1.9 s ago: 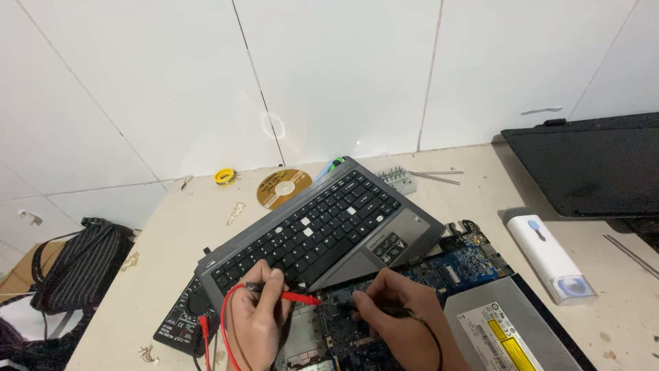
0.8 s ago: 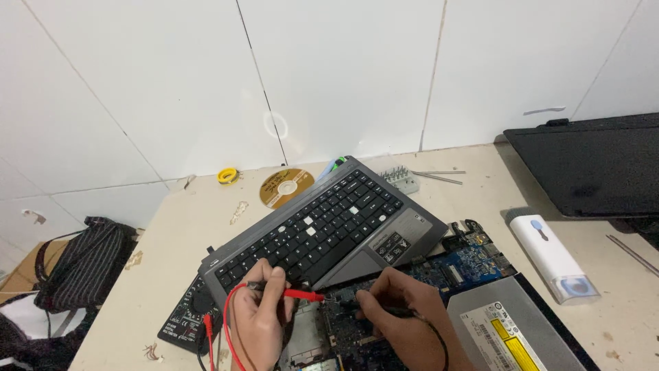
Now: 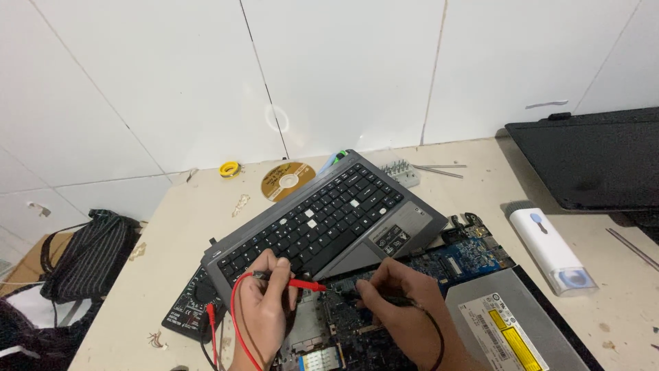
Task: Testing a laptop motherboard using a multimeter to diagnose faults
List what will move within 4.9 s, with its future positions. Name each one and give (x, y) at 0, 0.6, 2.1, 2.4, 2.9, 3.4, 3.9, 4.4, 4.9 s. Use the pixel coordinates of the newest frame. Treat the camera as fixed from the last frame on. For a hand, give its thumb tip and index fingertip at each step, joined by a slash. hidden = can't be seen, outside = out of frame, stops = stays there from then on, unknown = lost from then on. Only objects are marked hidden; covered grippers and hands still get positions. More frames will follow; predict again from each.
left hand: (285, 258)/(283, 294) (284, 259)/(283, 291) (285, 259)/(277, 294) (284, 258)/(276, 290) (285, 259)/(277, 294) (279, 259)/(274, 290) stops

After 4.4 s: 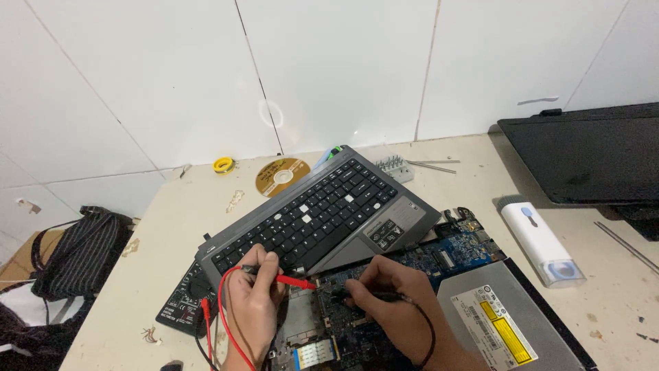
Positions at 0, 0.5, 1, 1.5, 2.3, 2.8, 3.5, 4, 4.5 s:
left hand: (273, 253)/(266, 286) (276, 252)/(269, 284) (273, 252)/(269, 287) (271, 251)/(267, 287) (272, 252)/(269, 287) (278, 250)/(275, 282) (284, 251)/(281, 283) (282, 250)/(279, 284) (282, 248)/(280, 289)

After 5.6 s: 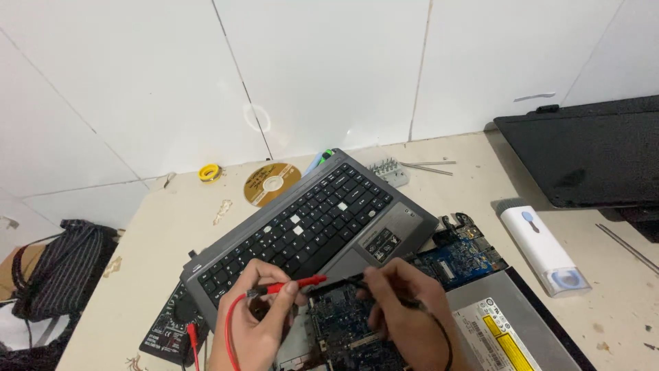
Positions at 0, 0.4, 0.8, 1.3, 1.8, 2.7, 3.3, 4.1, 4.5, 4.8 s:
red multimeter probe: (292, 284) (282, 287) (311, 324) (317, 331) (318, 321) (326, 327) (325, 325) (327, 326) stops
black multimeter probe: (385, 296) (391, 305) (389, 300) (400, 301) (400, 278) (424, 305) (421, 319) (421, 326) stops
left hand: (294, 277)/(292, 286) (288, 293)/(292, 284) (311, 342)/(314, 321) (304, 318)/(325, 326) (296, 308)/(331, 311) (331, 308)/(353, 336) (329, 313)/(327, 370) (335, 315)/outside (336, 321)/outside (339, 321)/(334, 370)
right hand: (369, 268)/(364, 293) (365, 290)/(367, 288) (366, 301)/(357, 285) (371, 287)/(364, 296) (382, 282)/(371, 261) (392, 292)/(403, 316) (398, 299)/(429, 331) (396, 302)/(419, 338) (399, 302)/(427, 336) (402, 303)/(427, 338)

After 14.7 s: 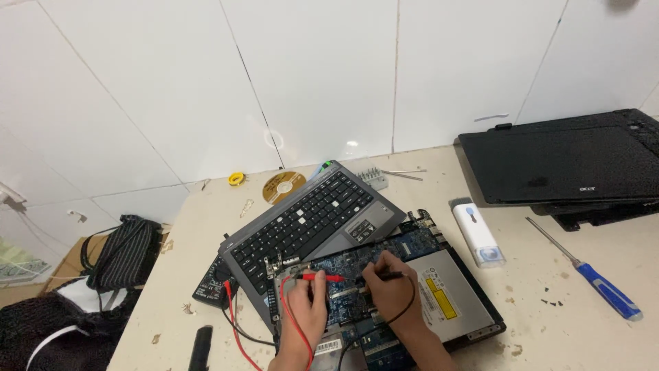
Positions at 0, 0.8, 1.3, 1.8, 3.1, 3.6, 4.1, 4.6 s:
left hand: (321, 274)/(324, 293) (322, 276)/(324, 292) (321, 274)/(327, 290) (322, 274)/(328, 291) (326, 274)/(341, 287) (328, 277)/(335, 295) (325, 277)/(330, 300) (325, 276)/(323, 304)

